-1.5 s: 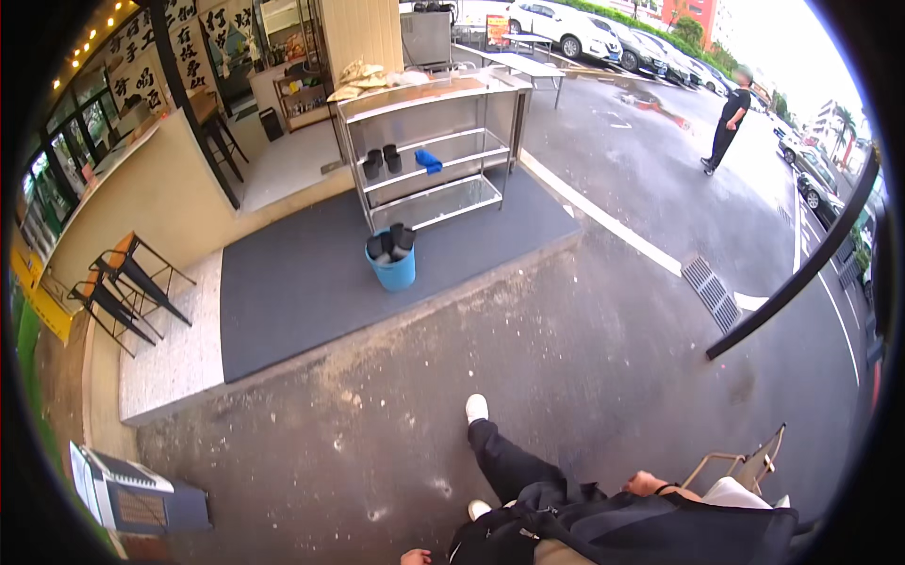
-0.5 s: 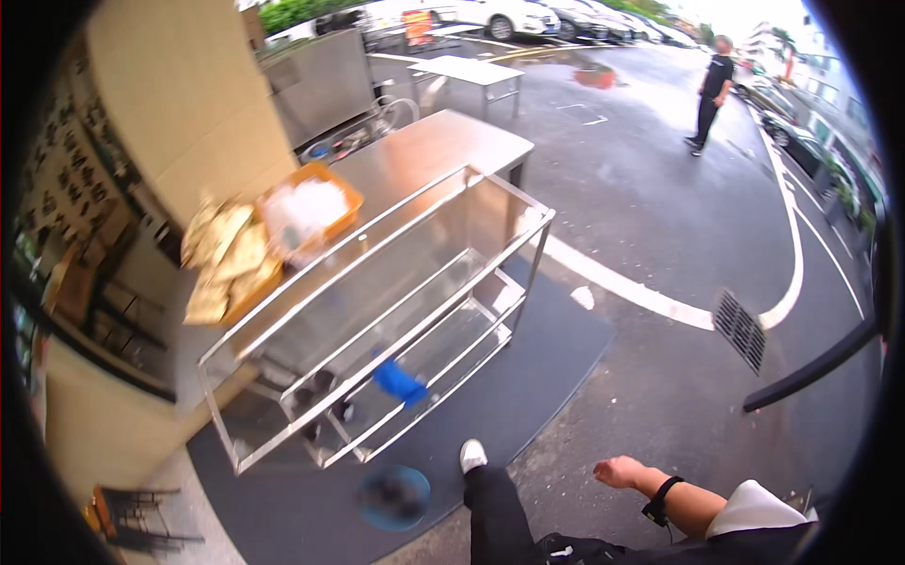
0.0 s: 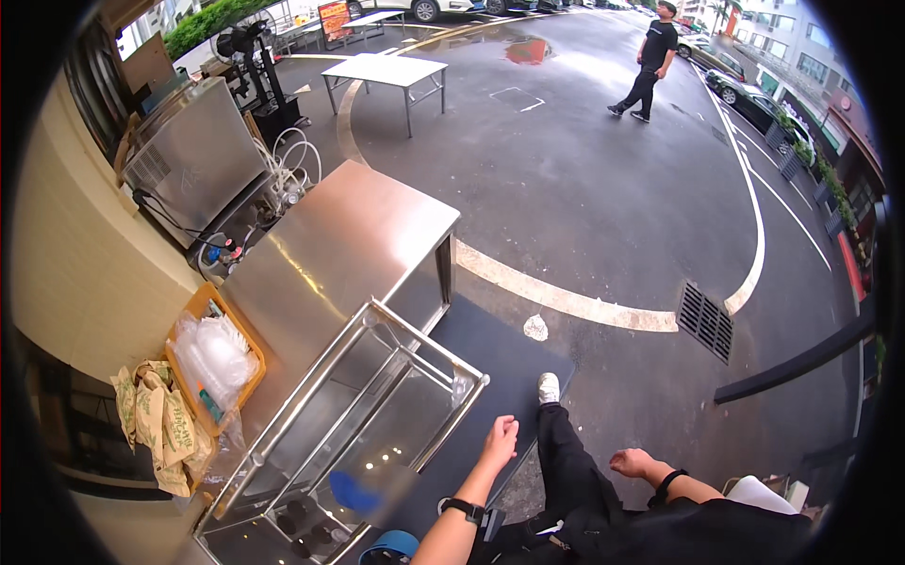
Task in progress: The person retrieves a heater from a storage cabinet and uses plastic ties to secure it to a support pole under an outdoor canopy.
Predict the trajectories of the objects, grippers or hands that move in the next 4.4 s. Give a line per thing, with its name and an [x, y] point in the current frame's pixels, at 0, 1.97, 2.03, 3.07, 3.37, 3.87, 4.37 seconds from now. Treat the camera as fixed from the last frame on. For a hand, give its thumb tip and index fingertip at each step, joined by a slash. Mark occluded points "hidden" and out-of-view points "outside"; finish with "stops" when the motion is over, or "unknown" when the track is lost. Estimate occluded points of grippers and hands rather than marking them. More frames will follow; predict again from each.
torn brown cardboard box with pink label: hidden [364, 312] [364, 312] [364, 319] [364, 314] [391, 307] [392, 314]
left hand: [513, 426]/[509, 422] [447, 314]/[425, 317] [451, 316]/[429, 320] [480, 370]/[472, 370] [477, 366]/[470, 365] [484, 349]/[475, 347] [491, 336]/[481, 335]
right hand: [609, 465]/[610, 462] [407, 308]/[398, 304] [408, 308]/[398, 303] [342, 299]/[335, 293] [342, 284]/[337, 278] [372, 279]/[367, 272] [372, 311]/[361, 304]

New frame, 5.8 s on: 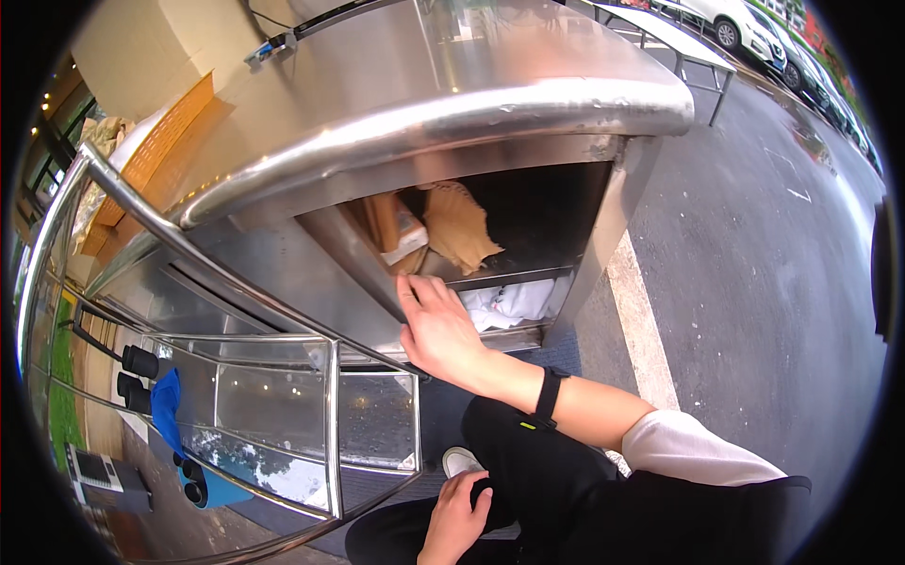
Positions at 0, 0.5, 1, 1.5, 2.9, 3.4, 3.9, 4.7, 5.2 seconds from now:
white and orange tissue pack: [406, 237] [393, 224] [417, 233] hidden [420, 425] [430, 430] stops
left hand: [490, 493]/[485, 479] [487, 487]/[480, 471] [478, 492]/[469, 475] [480, 486]/[476, 469] [406, 436]/[399, 417] [427, 441]/[408, 419] [424, 437]/[410, 410] [425, 436]/[407, 407] [420, 441]/[416, 411]
right hand: [415, 322]/[410, 274] [413, 227]/[406, 197] [413, 229]/[413, 204] [409, 242]/[409, 233] [398, 200]/[396, 189] [403, 183]/[404, 174] [414, 177]/[415, 168] [438, 167]/[438, 159] [411, 162]/[411, 154]

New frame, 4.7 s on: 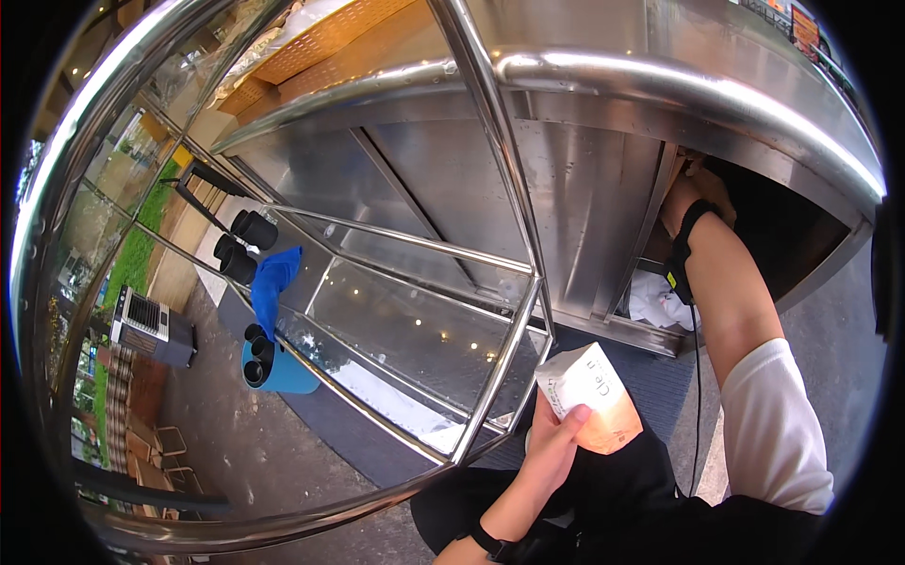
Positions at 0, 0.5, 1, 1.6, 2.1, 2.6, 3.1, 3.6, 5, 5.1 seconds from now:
white and orange tissue pack: [590, 398] [595, 404] [603, 405] [614, 402] [599, 413] [607, 414] [606, 401] [603, 400] [567, 412] [569, 412]
left hand: [587, 405]/[566, 369] [587, 410]/[578, 377] [599, 414]/[583, 377] [601, 409]/[590, 376] [595, 421]/[577, 383] [603, 424]/[586, 381] [598, 412]/[585, 374] [561, 404]/[578, 371] [531, 420]/[554, 361] [533, 418]/[554, 361]
right hand: [666, 147]/[666, 139] [642, 130]/[640, 122] [644, 141]/[637, 133] [636, 145]/[633, 138] [644, 142]/[632, 146] [643, 141]/[637, 138] [650, 160]/[645, 156] [647, 159]/[649, 153] [646, 215]/[646, 194] [647, 210]/[651, 186]

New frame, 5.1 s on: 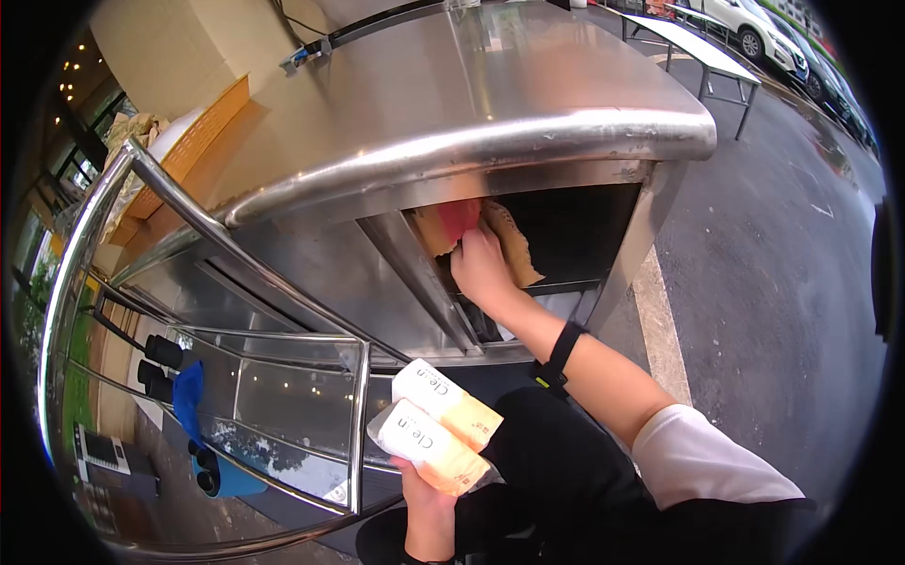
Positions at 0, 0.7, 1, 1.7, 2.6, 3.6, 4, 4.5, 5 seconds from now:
white and orange tissue pack: [431, 448] [430, 422] [444, 418] hidden hidden hidden hidden hidden [483, 432]
white and orange tissue pack: [448, 403] [449, 388] hidden hidden hidden hidden hidden hidden [488, 404]
white and orange tissue pack: hidden [499, 292] [498, 408] [457, 436] hidden hidden hidden hidden [428, 445]
white and orange tissue pack: hidden hidden hidden hidden hidden hidden hidden [484, 296] [450, 341]
left hand: [388, 462]/[409, 408] [405, 434]/[409, 410] [464, 423]/[446, 404] [421, 416]/[452, 395] unknown
right hand: [460, 246]/[459, 222] [506, 299]/[528, 269] [519, 416]/[506, 412] [522, 409]/[481, 416] [472, 216]/[475, 204] [454, 212]/[462, 196] [440, 217]/[449, 197] [507, 324]/[518, 282] [484, 338]/[466, 312]

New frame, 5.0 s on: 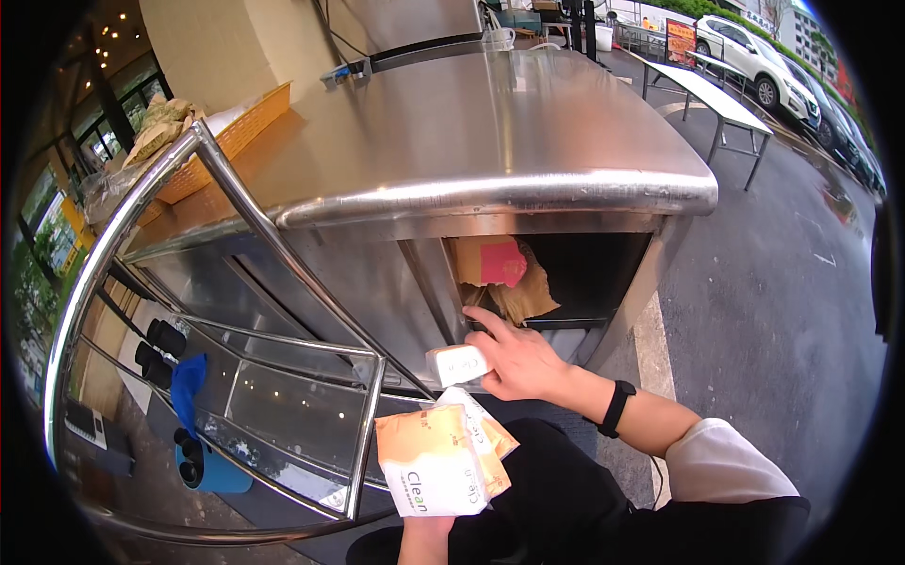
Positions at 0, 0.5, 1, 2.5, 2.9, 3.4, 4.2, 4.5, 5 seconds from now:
white and orange tissue pack: [484, 452] [465, 459] hidden hidden hidden hidden hidden hidden hidden
white and orange tissue pack: [491, 427] [464, 425] hidden hidden hidden hidden hidden hidden hidden
white and orange tissue pack: [430, 460] [404, 471] [457, 455] hidden hidden hidden hidden hidden hidden
white and orange tissue pack: [461, 364] [485, 367] [585, 410] hidden hidden hidden hidden hidden hidden
stainless steel sliding cabinet door: [365, 304] [388, 297] [499, 301] hidden hidden hidden hidden hidden hidden
left hand: [401, 442]/[425, 418] [371, 456]/[402, 424] [420, 438]/[453, 419] unknown
right hand: [492, 364]/[479, 338] [509, 372]/[503, 346] [609, 400]/[609, 376] unknown

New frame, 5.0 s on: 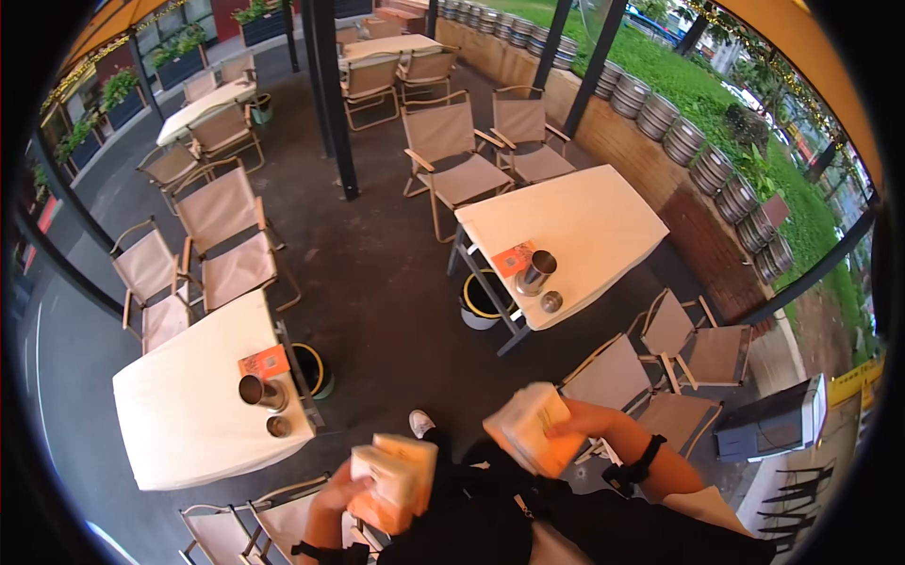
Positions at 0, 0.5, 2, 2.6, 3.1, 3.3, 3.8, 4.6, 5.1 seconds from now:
white and orange tissue pack: [382, 489] [321, 341] [249, 351] [277, 143] hidden hidden hidden [267, 63] [263, 71]
white and orange tissue pack: [410, 463] [342, 339] [258, 341] hidden hidden hidden hidden hidden hidden
white and orange tissue pack: [542, 429] [502, 249] [373, 158] [288, 132] [258, 113] [253, 96] [272, 65] [295, 49] [333, 59]
white and orange tissue pack: [509, 427] [516, 242] hidden hidden hidden hidden hidden hidden hidden
left hand: [373, 481]/[383, 455] [308, 336]/[319, 335] [245, 346]/[248, 361] [274, 139]/[276, 144] [252, 116]/[251, 125] [247, 101]/[246, 106] [263, 71]/[268, 73] [263, 61]/[267, 64] [259, 69]/[260, 72]
right hand: [549, 436]/[527, 412] [509, 240]/[513, 242] [365, 160]/[372, 161] [286, 127]/[292, 131] [258, 106]/[265, 114] [255, 91]/[260, 97] [272, 62]/[279, 67] [294, 47]/[296, 52] [331, 59]/[331, 61]

